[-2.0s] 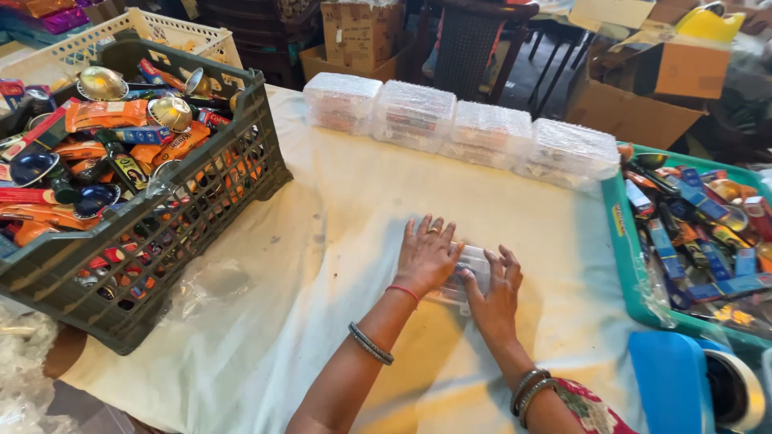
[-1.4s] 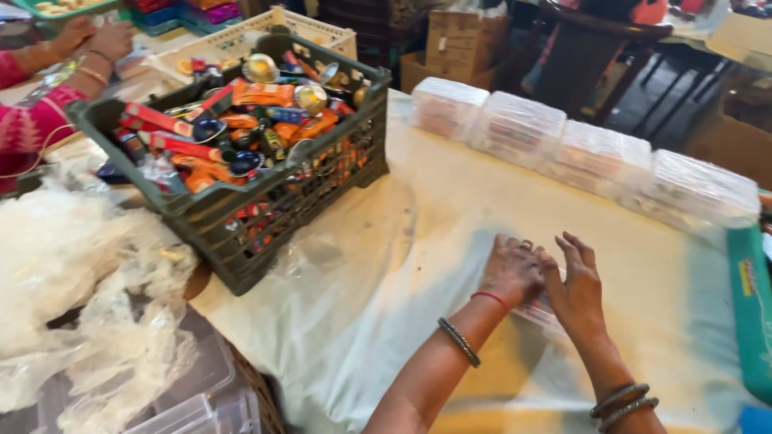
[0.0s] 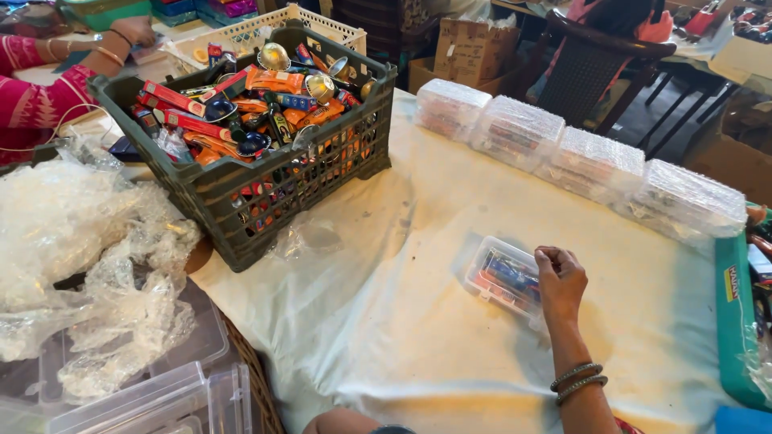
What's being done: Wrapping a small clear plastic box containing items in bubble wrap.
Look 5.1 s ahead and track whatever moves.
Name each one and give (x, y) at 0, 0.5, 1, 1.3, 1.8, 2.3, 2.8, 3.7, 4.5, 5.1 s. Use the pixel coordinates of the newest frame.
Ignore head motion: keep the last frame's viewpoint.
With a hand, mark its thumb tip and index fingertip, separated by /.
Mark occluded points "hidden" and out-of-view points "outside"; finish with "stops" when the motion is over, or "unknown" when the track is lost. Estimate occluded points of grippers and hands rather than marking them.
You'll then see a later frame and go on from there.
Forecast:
clear bubble wrap sheet: hidden hidden hidden hidden hidden hidden hidden (128, 318) (337, 276) (433, 255)
crumpled bubble wrap piece: hidden hidden hidden hidden hidden hidden hidden (137, 258) (256, 297) (340, 263)
left hand: outside/(669, 393) (470, 358)/(482, 331) outside (652, 399)/(655, 349) (421, 336)/(423, 311) (226, 362)/(215, 324) (179, 385)/(159, 351) (144, 342)/(116, 314) (318, 261)/(322, 271) (449, 270)/(457, 266)
right hand: (542, 253)/(540, 252) (544, 254)/(541, 253) (544, 253)/(542, 251) (543, 255)/(541, 254) (542, 258)/(541, 257) (525, 260)/(523, 259) (517, 263)/(516, 261) (519, 265)/(519, 263) (518, 266)/(519, 263) (475, 288)/(487, 260)

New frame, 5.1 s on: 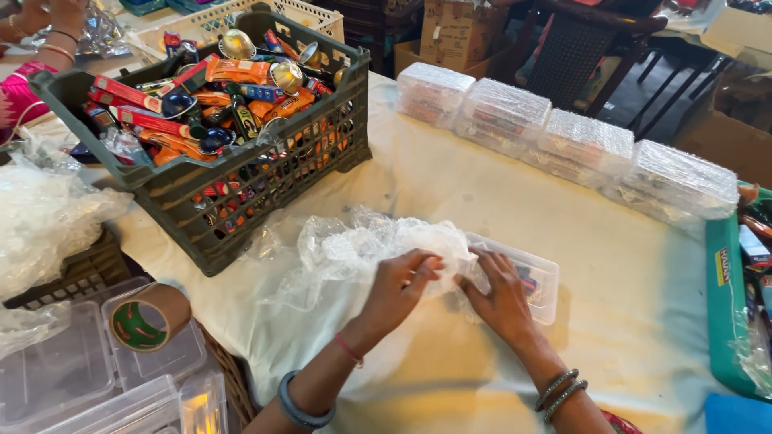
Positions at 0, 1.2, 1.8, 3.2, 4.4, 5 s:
clear bubble wrap sheet: (416, 247) (488, 239) (499, 235) (507, 234) (495, 250) (485, 260)
crumpled bubble wrap piece: (320, 259) (359, 259) (387, 256) (81, 273) hidden hidden
left hand: (432, 262)/(441, 257) (287, 253)/(302, 232) (395, 284)/(374, 239) (25, 301)/(11, 275) (415, 301)/(411, 230) (439, 236)/(435, 248)
right hand: (460, 278)/(472, 249) (538, 249)/(528, 241) (550, 246)/(534, 240) (561, 241)/(552, 233) (546, 247)/(537, 242) (531, 253)/(526, 252)

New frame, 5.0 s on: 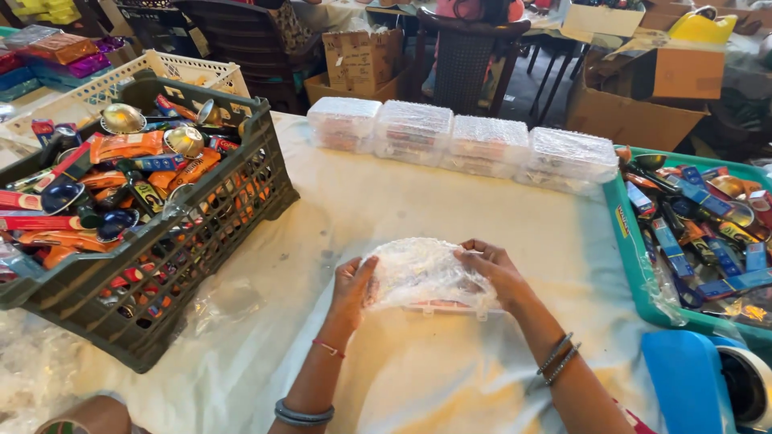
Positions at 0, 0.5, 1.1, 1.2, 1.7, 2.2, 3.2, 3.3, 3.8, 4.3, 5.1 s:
clear bubble wrap sheet: (422, 271) (423, 286) (441, 300) (438, 294) (445, 291) (442, 252) (448, 259) (447, 259) (431, 242) (482, 216) (524, 219)
left hand: (376, 261)/(375, 273) (406, 275)/(411, 292) (427, 293)/(429, 288) (420, 290)/(419, 280) (385, 264)/(383, 285) (417, 286)/(394, 244) (393, 278)/(398, 269) (378, 269)/(379, 263) (374, 264)/(382, 261) (403, 280)/(377, 239) (431, 306)/(415, 262)
right hand: (458, 254)/(455, 255) (446, 286)/(436, 279) (451, 259)/(455, 252) (465, 248)/(471, 246) (513, 222)/(511, 224) (512, 230)/(508, 222) (513, 257)/(509, 247) (539, 249)/(531, 241) (461, 265)/(479, 226) (515, 227)/(515, 218) (574, 213)/(571, 212)

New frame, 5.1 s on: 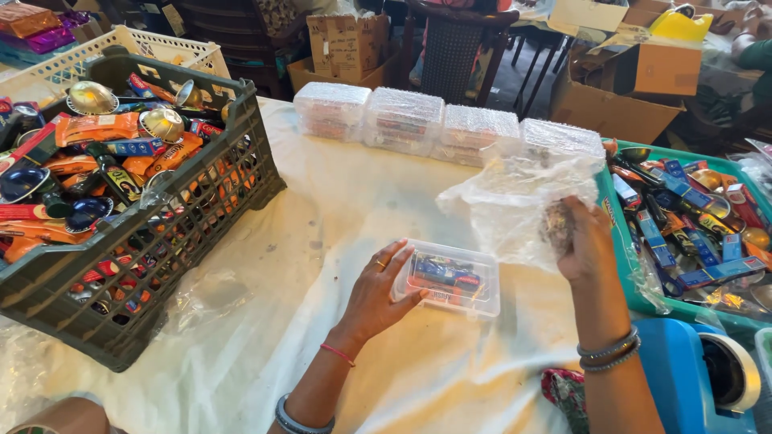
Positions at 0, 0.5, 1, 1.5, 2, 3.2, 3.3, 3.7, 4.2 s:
clear bubble wrap sheet: (519, 205) (457, 249) (424, 245) (440, 246) (444, 265) (454, 265) (456, 252) (437, 248) (438, 254)
left hand: (427, 293)/(411, 248) (405, 273)/(391, 234) (348, 238)/(362, 241) (384, 258)/(367, 222) (381, 258)/(370, 232) (390, 277)/(379, 259) (389, 273)/(379, 258) (388, 273)/(376, 258) (374, 255)/(359, 243)
right hand: (569, 198)/(566, 197) (504, 220)/(491, 227) (499, 229)/(496, 228) (510, 222)/(507, 208) (512, 269)/(515, 242) (534, 262)/(529, 248) (529, 247)/(527, 234) (480, 300)/(466, 265) (479, 281)/(476, 279)

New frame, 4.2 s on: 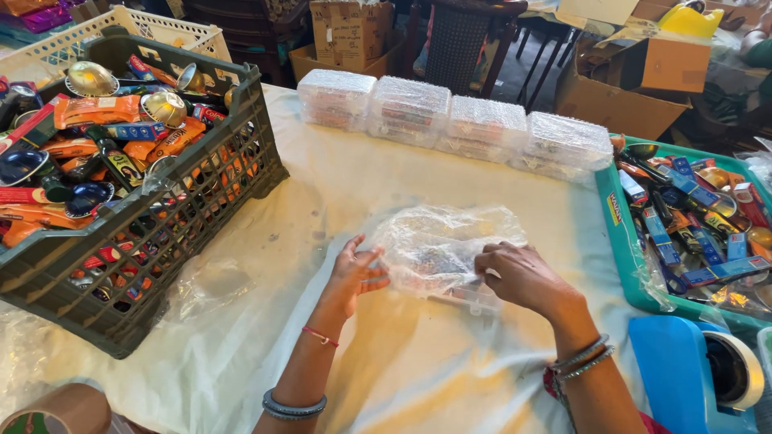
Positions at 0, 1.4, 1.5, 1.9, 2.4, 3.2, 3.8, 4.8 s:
clear bubble wrap sheet: (444, 250) (450, 268) (450, 268) (453, 269) (463, 269) (449, 267) (451, 268) (456, 269)
left hand: (378, 249)/(364, 236) (396, 272)/(382, 240) (401, 270)/(385, 243) (385, 258)/(370, 238) (455, 261)/(451, 235) (406, 243)/(390, 218) (398, 246)/(386, 224) (413, 242)/(418, 217)
right hand: (486, 277)/(482, 275) (512, 271)/(493, 233) (497, 268)/(491, 233) (475, 321)/(464, 249) (474, 324)/(468, 249) (480, 316)/(503, 238) (480, 316)/(495, 240) (477, 316)/(489, 248)

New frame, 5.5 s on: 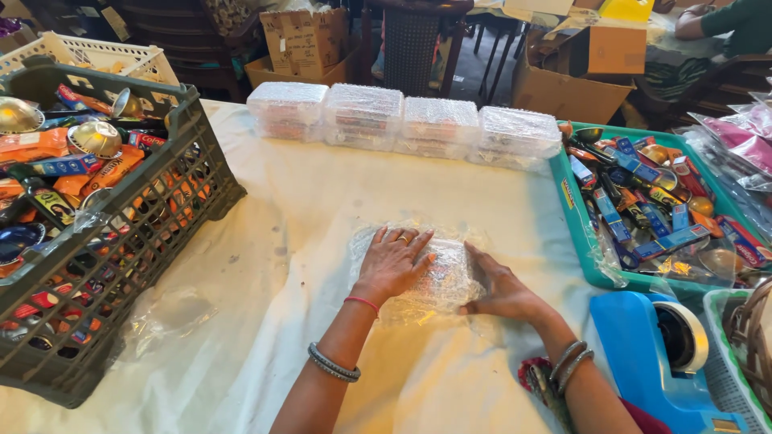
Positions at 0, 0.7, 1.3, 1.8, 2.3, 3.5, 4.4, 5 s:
left hand: (433, 256)/(428, 230) (435, 255)/(429, 228) (435, 257)/(430, 228) (434, 257)/(429, 228) (436, 257)/(431, 227) (362, 243)/(358, 227) (340, 313)/(334, 306) (415, 307)/(412, 233)
right hand: (460, 313)/(468, 243) (480, 307)/(469, 255) (516, 287)/(496, 262) (460, 329)/(455, 309) (474, 374)/(478, 368) (421, 297)/(433, 239) (421, 298)/(433, 240) (426, 302)/(433, 241)

